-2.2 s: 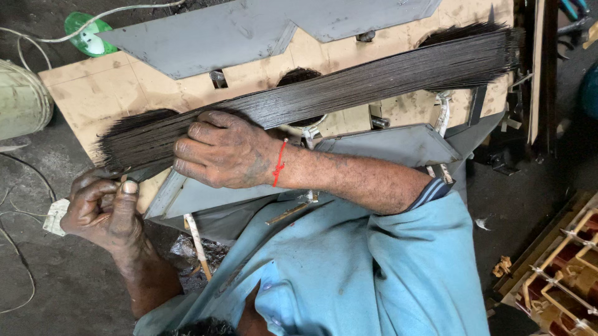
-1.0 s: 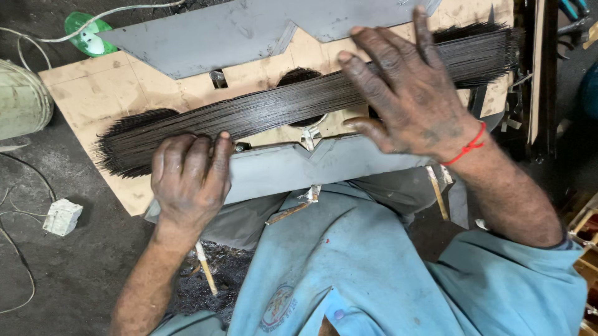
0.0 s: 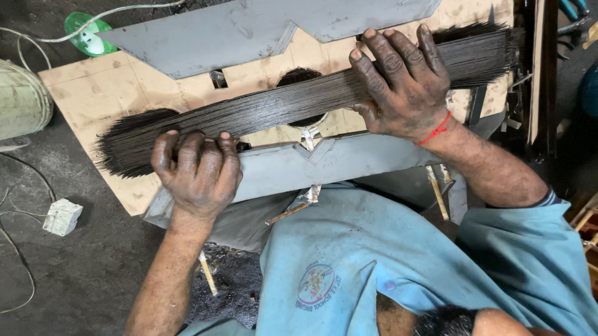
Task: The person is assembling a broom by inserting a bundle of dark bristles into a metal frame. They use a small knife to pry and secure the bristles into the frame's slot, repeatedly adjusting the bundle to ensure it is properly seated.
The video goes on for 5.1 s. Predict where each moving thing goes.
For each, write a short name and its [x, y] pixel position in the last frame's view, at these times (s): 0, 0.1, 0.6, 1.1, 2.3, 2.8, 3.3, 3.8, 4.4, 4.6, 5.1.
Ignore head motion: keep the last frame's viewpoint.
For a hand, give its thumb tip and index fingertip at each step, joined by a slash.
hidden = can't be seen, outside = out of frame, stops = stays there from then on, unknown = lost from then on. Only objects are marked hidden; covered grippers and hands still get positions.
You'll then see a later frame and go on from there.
notched grey metal sheet: [304, 168] [304, 168] [312, 171] [313, 171] [302, 182] [306, 164] [305, 122] [298, 118] [271, 136] [275, 135] [283, 131]
left hand: [228, 141]/[224, 146] [230, 142]/[230, 146] [297, 205]/[305, 165] [303, 203]/[310, 159] [165, 216]/[145, 215] [162, 226]/[144, 217] [146, 198]/[72, 196] [147, 196]/[91, 187] [132, 194]/[86, 183] [83, 204]/[83, 179] [77, 195]/[88, 184]
right hand: [350, 105]/[349, 56] [352, 103]/[351, 54] [355, 191]/[325, 152] [346, 178]/[325, 154] [342, 191]/[328, 170] [358, 159]/[339, 141] [238, 160]/[222, 143] [217, 162]/[199, 141] [199, 175]/[176, 147] [210, 168]/[183, 144] [361, 108]/[363, 115]

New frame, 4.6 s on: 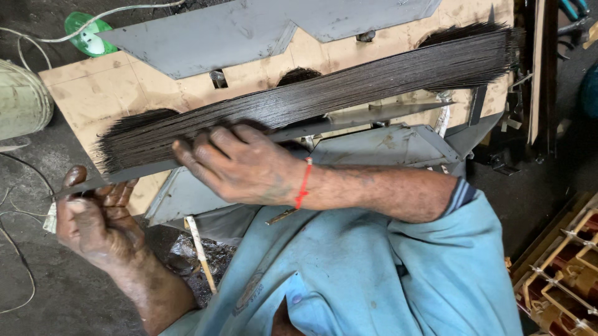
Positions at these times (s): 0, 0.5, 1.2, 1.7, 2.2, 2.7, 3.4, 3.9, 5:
notched grey metal sheet: [276, 134] [284, 131] [299, 119] [300, 113] [302, 111] hidden hidden hidden hidden
left hand: [83, 203]/[83, 178] [77, 194]/[89, 183] [120, 174]/[98, 182] [118, 172]/[96, 180] [119, 173]/[94, 179] [160, 168]/[123, 160] [207, 133]/[215, 132] [218, 127]/[214, 129] [190, 154]/[176, 154]
right hand: [210, 167]/[184, 143] [361, 107]/[363, 115] [373, 100]/[378, 99] [357, 102]/[350, 97] [339, 100]/[323, 85] [355, 104]/[335, 102] [350, 101]/[327, 102] [343, 101]/[324, 105] [403, 86]/[380, 93]

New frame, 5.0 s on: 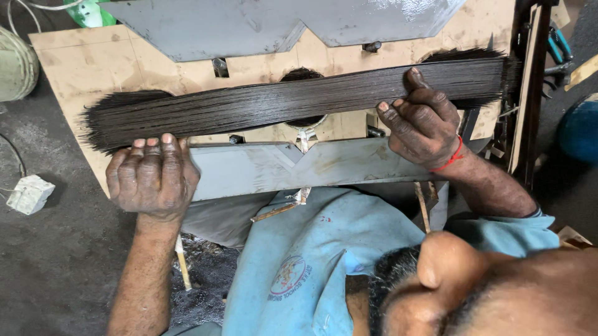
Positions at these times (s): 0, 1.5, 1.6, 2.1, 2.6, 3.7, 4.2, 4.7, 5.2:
long notched grey metal sheet: [285, 17] [280, 15] [279, 15] [302, 26] [298, 170] [268, 158] [262, 152] [262, 148] [273, 143]
left hand: [181, 139]/[166, 137] [222, 73]/[212, 39] [230, 58]/[226, 19] [257, 46]/[270, 22] [242, 182]/[254, 155] [368, 168]/[389, 138] [383, 151]/[404, 115] [386, 162]/[412, 126] [393, 161]/[424, 128]
right hand: [399, 103]/[377, 106] [369, 22]/[377, 5] [369, 22]/[378, 9] [401, 40]/[404, 40] [457, 146]/[454, 143] [458, 133]/[499, 117] [472, 117]/[507, 111] [477, 105]/[487, 107] [480, 106]/[491, 113]

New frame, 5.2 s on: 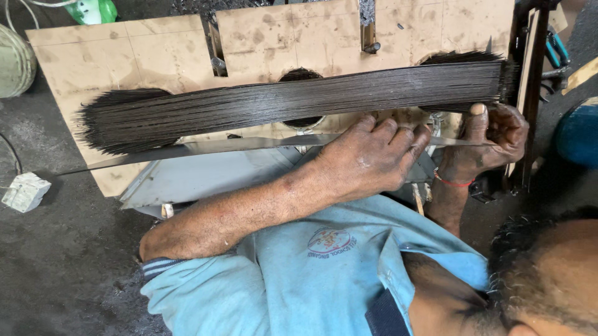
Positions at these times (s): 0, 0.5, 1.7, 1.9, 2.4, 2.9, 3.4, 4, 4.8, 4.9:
long notched grey metal sheet: [276, 142] [305, 123] [306, 124] [328, 120] [308, 122] stops
small dark knife blade: [464, 127] [464, 127] [464, 127] [464, 127] hidden hidden hidden [396, 122] [387, 122] [388, 123]
left hand: [396, 160]/[427, 127] [441, 120]/[475, 94] [440, 106]/[469, 79] [318, 124]/[333, 101] [285, 133]/[287, 112] [280, 134]/[283, 108] [279, 130]/[283, 107] [278, 130]/[280, 113] stops
right hand: [480, 105]/[491, 112] [481, 109]/[490, 107] [491, 104]/[508, 100] [487, 107]/[501, 99] [470, 95]/[469, 104] [493, 109]/[504, 101] [496, 112]/[505, 99] [414, 133]/[416, 119] [400, 128]/[399, 120] [400, 127]/[396, 120]

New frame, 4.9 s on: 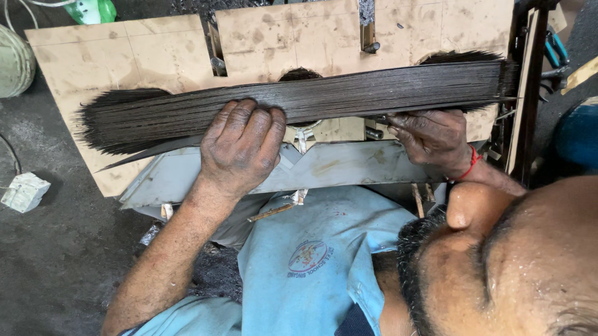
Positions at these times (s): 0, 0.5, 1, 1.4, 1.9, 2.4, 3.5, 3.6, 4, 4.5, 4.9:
small dark knife blade: [383, 120] [348, 141] [348, 141] [351, 141] [362, 128] [381, 120] [352, 135] stops
left hand: [272, 129]/[276, 110] [275, 128]/[277, 111] [272, 131]/[276, 113] [271, 131]/[275, 116] [272, 135]/[275, 115] [272, 134]/[275, 114] [272, 132]/[278, 109] [272, 132]/[278, 113] [274, 133]/[279, 108] [274, 131]/[283, 99] [274, 129]/[285, 98]
right hand: [397, 125]/[393, 118] [377, 171]/[363, 156] [376, 175]/[362, 158] [381, 170]/[368, 155] [395, 152]/[377, 143] [399, 130]/[399, 116] [385, 164]/[367, 150] stops

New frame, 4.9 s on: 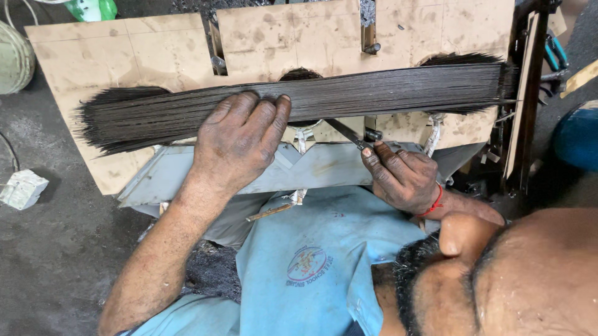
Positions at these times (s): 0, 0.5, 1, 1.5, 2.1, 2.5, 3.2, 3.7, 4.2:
small dark knife blade: [350, 135] [357, 129] [364, 135] [391, 142] [474, 126] hidden hidden [475, 136] [475, 136]
left hand: [273, 130]/[284, 98] [274, 127]/[287, 97] [274, 127]/[286, 97] [271, 129]/[286, 96] [271, 126]/[285, 96] [198, 133]/[199, 119] [126, 137]/[128, 139] stops
right hand: [383, 162]/[365, 149] [391, 150]/[376, 140] [400, 157]/[399, 145] [424, 158]/[429, 150] [485, 127]/[487, 123] [445, 102]/[444, 106] [414, 108]/[416, 102] [346, 106]/[360, 115] [341, 110]/[353, 113]

